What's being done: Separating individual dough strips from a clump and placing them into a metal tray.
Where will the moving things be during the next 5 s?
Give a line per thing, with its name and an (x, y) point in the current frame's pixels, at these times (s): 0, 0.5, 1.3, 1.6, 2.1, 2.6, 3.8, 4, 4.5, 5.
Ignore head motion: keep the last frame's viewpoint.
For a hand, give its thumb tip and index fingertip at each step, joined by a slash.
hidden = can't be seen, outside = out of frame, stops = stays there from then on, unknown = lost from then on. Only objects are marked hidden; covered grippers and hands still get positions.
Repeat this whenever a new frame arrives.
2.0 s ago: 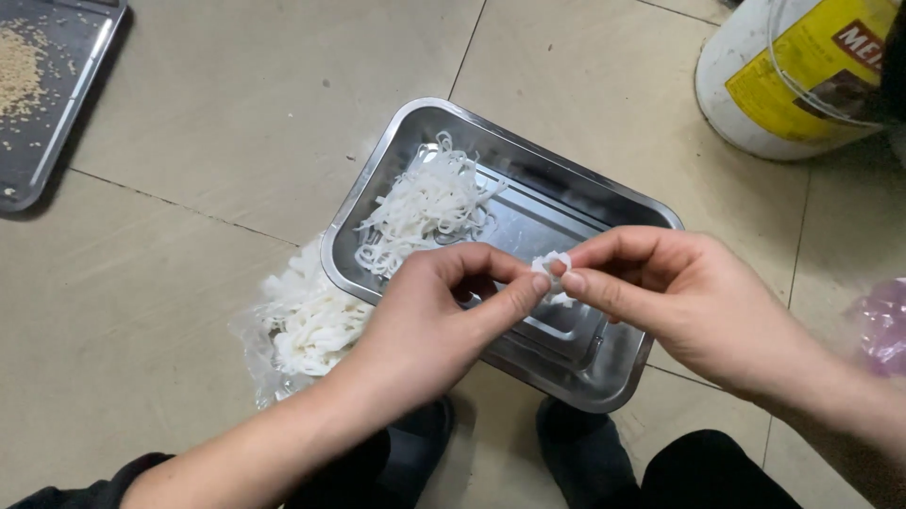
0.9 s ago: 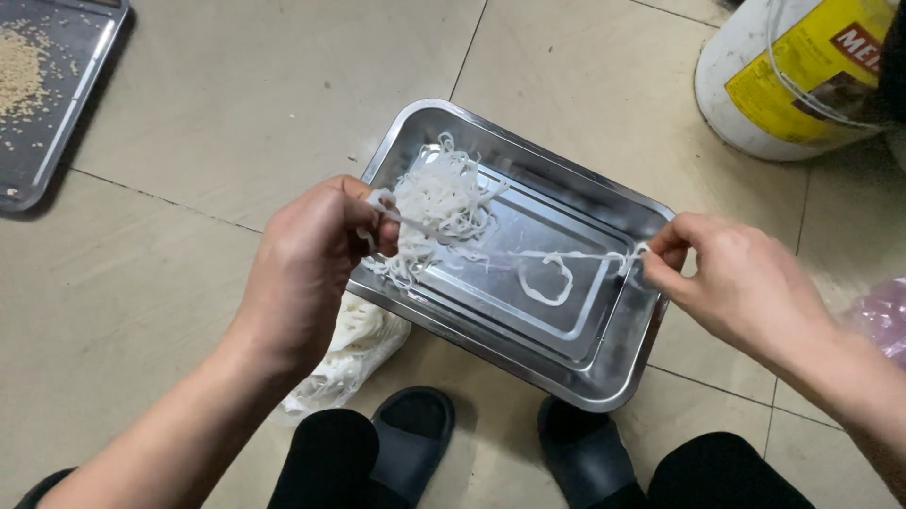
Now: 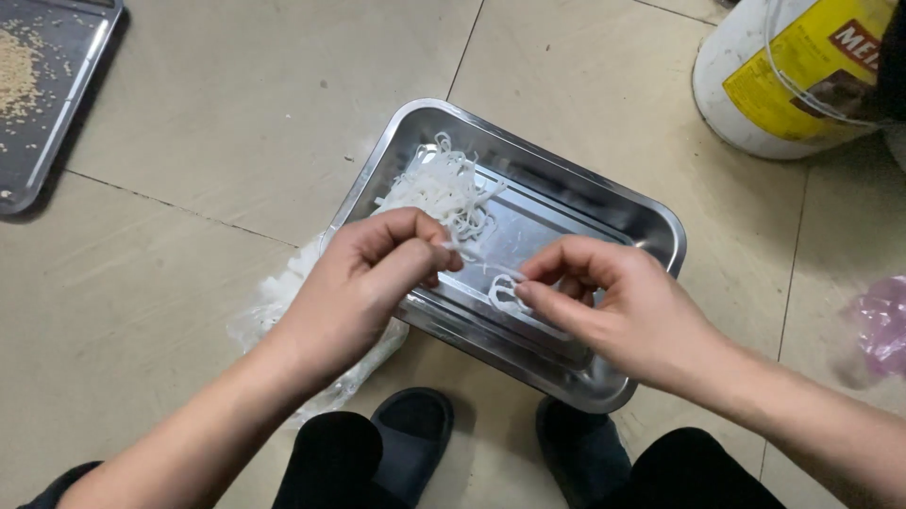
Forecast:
small tangle of white dough strips: (498, 283) (554, 279) (534, 280) (544, 297) (514, 284) (549, 269) (566, 256) (540, 257) (575, 254) (589, 201)
left hand: (438, 247)/(447, 267) (375, 231)/(364, 236) (525, 287)/(525, 310) (505, 264)/(521, 287) (498, 262)/(516, 272) (432, 233)/(445, 241) (453, 277)/(444, 262) (474, 263)/(473, 257) (472, 265)/(466, 251) (371, 224)/(391, 207)
right hand: (524, 292)/(521, 292) (601, 260)/(596, 258) (550, 245)/(533, 227) (566, 265)/(570, 270) (538, 313)/(522, 287) (627, 268)/(619, 264) (607, 240)/(592, 240) (555, 263)/(553, 241) (564, 262)/(574, 255) (625, 187)/(610, 171)

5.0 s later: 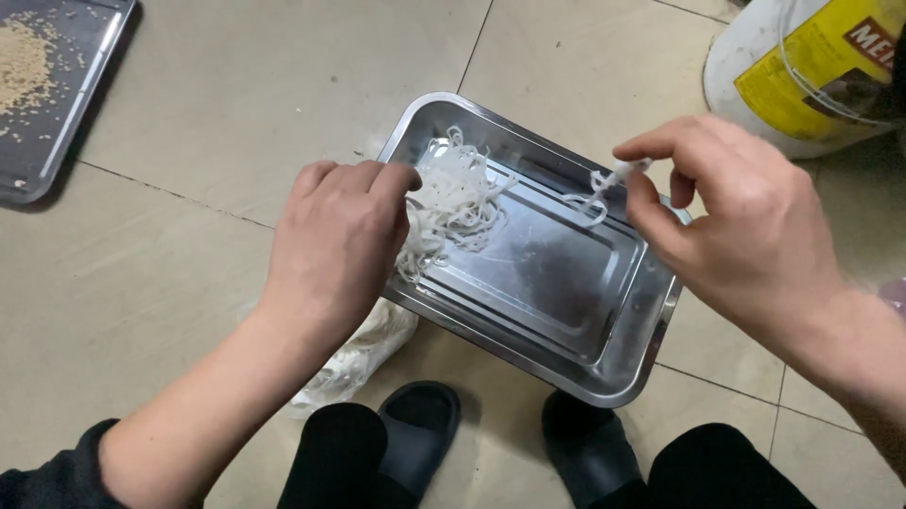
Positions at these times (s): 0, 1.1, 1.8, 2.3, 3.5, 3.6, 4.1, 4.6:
small tangle of white dough strips: (600, 189) (428, 90) hidden hidden hidden hidden hidden hidden
thick clump of white dough strips: hidden hidden hidden hidden (267, 326) (235, 324) (57, 304) (245, 111)
left hand: (382, 212)/(402, 195) (372, 203)/(403, 174) (302, 208)/(329, 187) (348, 322)/(357, 316) (240, 336)/(262, 341) (190, 335)/(233, 340) outside unknown
right hand: (636, 175)/(622, 160) (447, 35)/(443, 39) (481, 167)/(465, 142) (615, 236)/(602, 234) (616, 263)/(604, 254) (615, 262)/(601, 253) (609, 258)/(599, 251) (618, 267)/(605, 253)

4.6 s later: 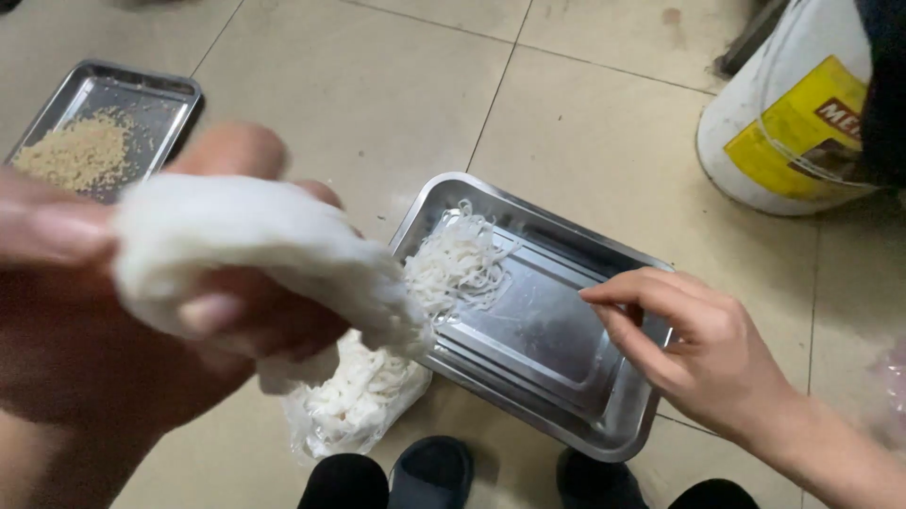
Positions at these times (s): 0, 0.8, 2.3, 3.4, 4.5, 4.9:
thick clump of white dough strips: (269, 247) (565, 314) (581, 355) (493, 353) (535, 326) (538, 328)
left hand: (127, 232)/(199, 248) (558, 300)/(578, 288) (571, 356)/(576, 333) (412, 270)/(415, 273) (517, 360)/(499, 323) (504, 379)/(506, 332)
right hand: (601, 314)/(588, 301) (609, 322)/(595, 293) (595, 335)/(585, 326) (750, 235)/(736, 239) (571, 357)/(554, 338) (565, 357)/(551, 333)

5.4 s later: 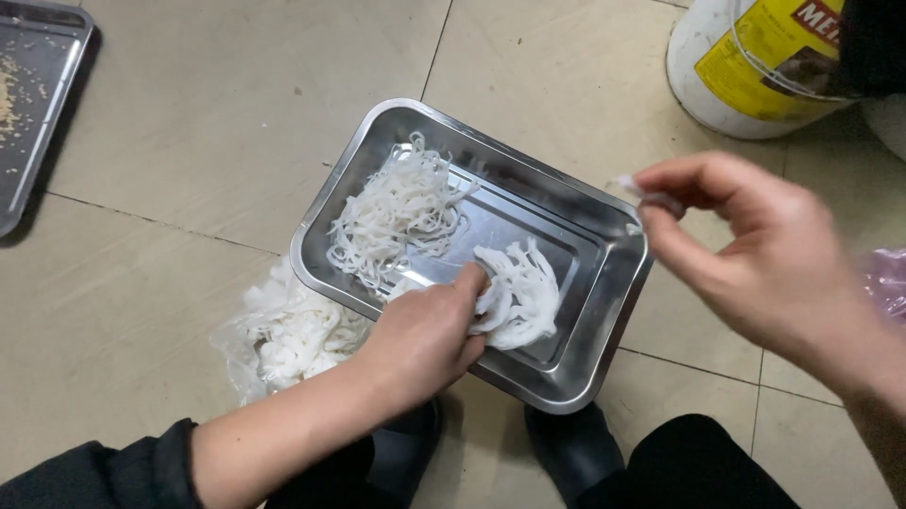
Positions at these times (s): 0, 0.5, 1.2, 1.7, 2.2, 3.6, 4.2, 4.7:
thick clump of white dough strips: (515, 294) (521, 293) (516, 299) (519, 284) (528, 282) (529, 304) (522, 295) (539, 293)
thin white dough strip: (640, 195) (446, 152) hidden hidden hidden hidden hidden hidden
left hand: (472, 341)/(474, 295) (485, 355)/(501, 309) (531, 320)/(502, 285) (509, 284)/(499, 254) (519, 279)/(515, 259) (383, 273)/(370, 295) (463, 318)/(466, 295) (444, 326)/(437, 284)
right hand: (646, 220)/(632, 189) (466, 166)/(459, 138) (473, 164)/(470, 142) (549, 270)/(542, 275) (553, 279)/(560, 264) (752, 168)/(734, 149) (540, 331)/(539, 293) (607, 294)/(611, 284)

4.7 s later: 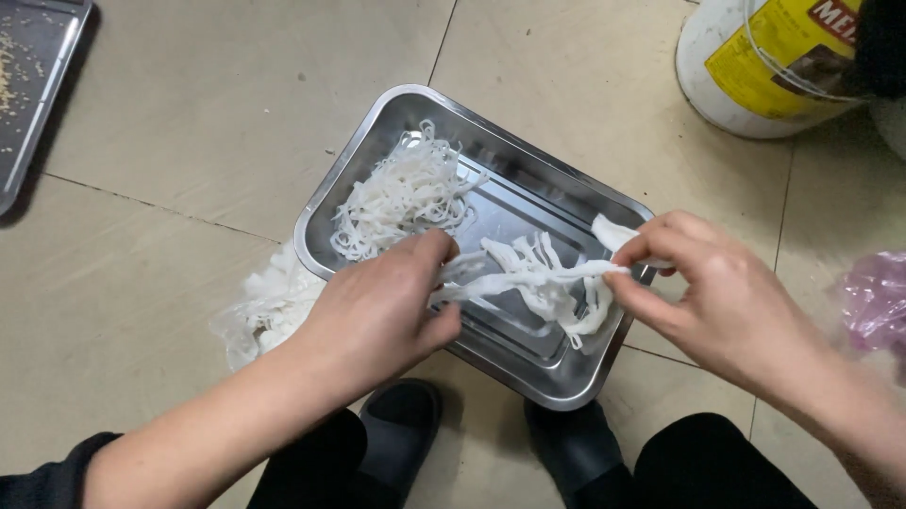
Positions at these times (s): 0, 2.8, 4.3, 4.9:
thick clump of white dough strips: (545, 283) (219, 247) (535, 285) (540, 289)
left hand: (449, 314)/(443, 272) outside/(76, 262) (550, 330)/(549, 290) (519, 300)/(534, 298)
right hand: (613, 286)/(618, 276) (794, 177)/(772, 111) (558, 300)/(549, 303) (574, 306)/(578, 301)

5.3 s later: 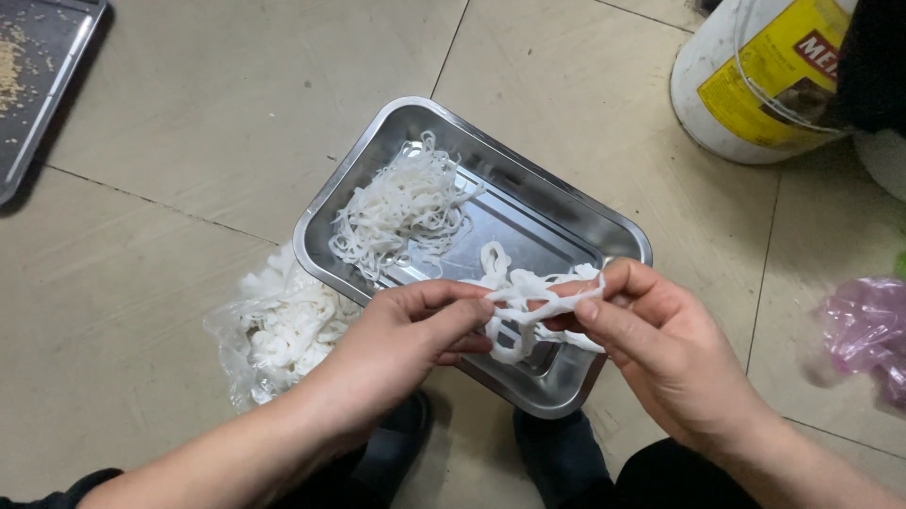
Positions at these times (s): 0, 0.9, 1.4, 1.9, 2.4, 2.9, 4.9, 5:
thick clump of white dough strips: (532, 308) (558, 300) stops
long white dough strand: hidden (608, 239) (560, 260) (564, 253) (601, 237) (514, 265) (764, 171) (735, 179)
left hand: (488, 306)/(502, 303) (309, 260)/(316, 264) (209, 252)/(207, 250) (275, 210)/(304, 207) (465, 281)/(466, 251) (457, 272)/(466, 245) (521, 334)/(533, 282) (519, 318)/(530, 281)
right hand: (587, 306)/(592, 312) (897, 195)/(865, 215) unknown

